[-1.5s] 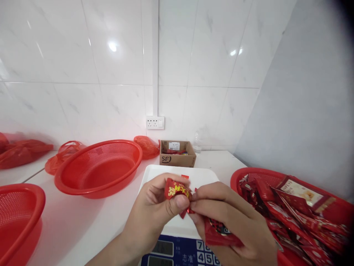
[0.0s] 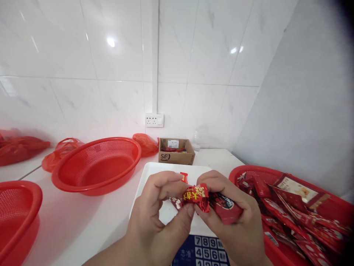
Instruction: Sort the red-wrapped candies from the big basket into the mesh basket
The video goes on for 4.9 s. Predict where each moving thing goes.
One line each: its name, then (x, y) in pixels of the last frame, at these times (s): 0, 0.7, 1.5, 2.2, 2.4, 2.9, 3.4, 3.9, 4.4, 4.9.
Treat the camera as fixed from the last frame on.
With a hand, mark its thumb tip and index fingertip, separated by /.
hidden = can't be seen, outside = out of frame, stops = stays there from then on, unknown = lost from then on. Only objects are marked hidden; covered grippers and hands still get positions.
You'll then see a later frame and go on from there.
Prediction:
red foil candy with gold lettering: (196, 196) (188, 187) (189, 187) (191, 187) (191, 190) (193, 195) (190, 185) (190, 185) (188, 190) (190, 190)
dark red candy with black round label: (226, 207) (221, 202) (221, 203) (222, 202) (223, 205) (225, 207) (219, 202) (220, 202) (222, 201) (226, 205)
left hand: (189, 201)/(181, 180) (189, 190)/(189, 191) (193, 192)/(193, 191) (190, 192)/(193, 186) (189, 195)/(191, 191) (189, 198)/(198, 195) (192, 188)/(191, 185) (191, 187)/(193, 186) (196, 198)/(190, 193) (195, 198)/(193, 194)
right hand: (194, 194)/(195, 201) (189, 191)/(189, 194) (191, 194)/(193, 196) (194, 192)/(192, 192) (195, 194)/(193, 198) (195, 198)/(195, 198) (191, 193)/(188, 192) (190, 191)/(190, 193) (191, 193)/(191, 201) (193, 196)/(194, 203)

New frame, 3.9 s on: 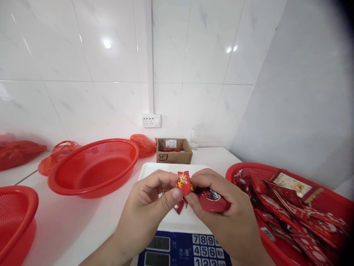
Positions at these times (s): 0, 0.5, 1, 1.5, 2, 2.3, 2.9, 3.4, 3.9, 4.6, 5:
red foil candy with gold lettering: (184, 184) (182, 188) (184, 189) (175, 184) (178, 192) (179, 198) (177, 199) (175, 192) (178, 192) (186, 189) (177, 188)
dark red candy with black round label: (213, 199) (215, 198) (218, 202) (219, 202) (221, 214) (225, 216) (223, 218) (220, 208) (216, 199) (225, 208) (216, 218)
left hand: (184, 186)/(186, 185) (190, 196)/(184, 191) (188, 196)/(186, 192) (180, 185)/(178, 180) (183, 192)/(184, 195) (193, 207)/(189, 192) (190, 215)/(182, 188) (186, 198)/(181, 193) (184, 190)/(186, 192) (180, 192)/(186, 172) (180, 186)/(173, 179)
right hand: (184, 190)/(184, 191) (186, 191)/(185, 200) (187, 195)/(188, 202) (186, 194)/(188, 191) (183, 206)/(189, 204) (189, 199)/(188, 201) (188, 203)/(188, 207) (187, 199)/(187, 194) (186, 193)/(189, 201) (197, 191)/(196, 196) (190, 199)/(187, 203)

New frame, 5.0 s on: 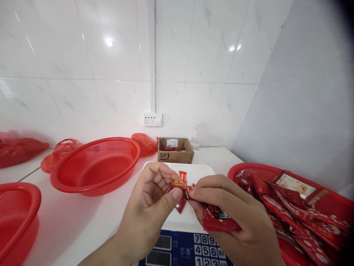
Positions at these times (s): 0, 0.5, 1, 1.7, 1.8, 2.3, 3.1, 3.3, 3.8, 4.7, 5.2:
red foil candy with gold lettering: (180, 187) (179, 192) (184, 189) (198, 172) (199, 174) hidden hidden hidden hidden hidden hidden
dark red candy with black round label: (220, 218) (224, 222) (227, 217) (233, 182) (219, 176) (198, 181) (185, 186) (182, 185) (187, 186) (197, 190) (200, 188)
left hand: (183, 185)/(176, 178) (189, 194)/(177, 177) (181, 187)/(181, 166) (174, 176)/(168, 157) (169, 172)/(165, 156) (197, 196)/(197, 176) (192, 194)/(200, 194) (189, 190)/(191, 184) (181, 192)/(191, 179) (183, 197)/(190, 181) (188, 198)/(189, 178)
right hand: (193, 199)/(190, 202) (194, 204)/(190, 207) (197, 198)/(194, 203) (212, 176)/(208, 177) (213, 176)/(207, 177) (184, 182)/(184, 164) (188, 185)/(188, 209) (183, 181)/(181, 196) (178, 205)/(181, 178) (182, 204)/(184, 188) (183, 197)/(188, 184)

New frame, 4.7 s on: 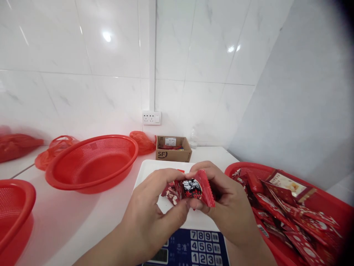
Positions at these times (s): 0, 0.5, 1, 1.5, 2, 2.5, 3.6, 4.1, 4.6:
dark red candy with black round label: (196, 188) (199, 185) (187, 176) hidden hidden hidden (187, 183) stops
small red candy with cartoon print: (190, 196) (190, 196) (190, 196) (206, 191) (197, 189) (181, 180) (236, 164) (253, 161) (278, 165)
maroon candy packet with white lettering: (172, 195) (172, 195) (172, 195) (172, 195) (172, 195) (172, 195) (172, 195) (179, 198) (168, 207)
left hand: (182, 195)/(190, 179) (187, 195)/(188, 175) (175, 172)/(166, 153) (194, 195)/(204, 173) (195, 198)/(194, 177) (191, 188)/(175, 167) (177, 173)/(178, 169) (179, 206)/(179, 198) (169, 212)/(171, 202)
right hand: (183, 201)/(184, 185) (183, 194)/(188, 181) (189, 183)/(185, 179) (220, 149)/(192, 145) (214, 162)/(184, 151) (192, 185)/(174, 172) (237, 159)/(225, 162) (229, 156)/(234, 152) (239, 159)/(243, 145)

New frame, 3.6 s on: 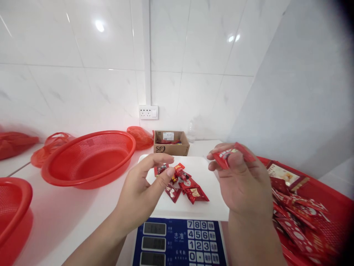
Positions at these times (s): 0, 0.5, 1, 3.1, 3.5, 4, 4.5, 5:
small red candy with cartoon print: (230, 155) (241, 152) (250, 151) hidden hidden hidden hidden hidden
maroon candy packet with white lettering: (173, 192) (176, 190) (164, 199) (294, 170) (291, 172) (292, 172) (291, 173) (290, 175)
red candy packet with gold picture: (196, 194) (196, 194) (196, 194) (196, 194) (164, 185) (147, 166) (89, 176) (89, 176)
dark red candy with pink and gold print: (161, 170) (161, 170) (161, 170) (161, 170) (162, 172) (144, 163) (91, 167) (91, 167)
left hand: (172, 167)/(173, 163) (176, 199)/(176, 190) (166, 204)/(169, 195) unknown
right hand: (231, 150)/(220, 153) (224, 147)/(229, 143) (234, 150)/(238, 137) (305, 143)/(315, 143) (300, 145)/(311, 144) (303, 146)/(307, 143) (299, 144)/(304, 143) (295, 147)/(299, 143)

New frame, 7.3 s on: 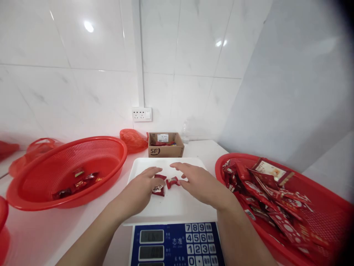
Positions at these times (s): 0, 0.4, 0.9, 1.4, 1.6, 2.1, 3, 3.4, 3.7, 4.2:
maroon candy packet with white lettering: (159, 187) (153, 191) (153, 191) (153, 191) (153, 191) (153, 191) (153, 191) (153, 191) (153, 191) hidden
large red pouch with gold print: hidden hidden hidden hidden hidden hidden (140, 175) (132, 167) (157, 179) (137, 186)
long red packet with white pattern: hidden hidden hidden hidden hidden hidden (157, 223) (175, 211) (182, 198) (176, 184)
left hand: (148, 185)/(165, 188) (149, 176)/(154, 170) (158, 187)/(162, 179) (154, 189)/(158, 177) (154, 190)/(160, 180) (155, 192)/(163, 183) (129, 170)/(139, 171) (116, 161)/(125, 160) (138, 176)/(143, 175) (124, 178)/(148, 163)
right hand: (182, 178)/(169, 166) (205, 182)/(199, 168) (254, 221)/(250, 212) (243, 214)/(240, 204) (239, 210)/(235, 200) (237, 199)/(233, 192) (145, 193)/(143, 186) (176, 172)/(153, 170) (159, 190)/(157, 180) (166, 194)/(147, 174)

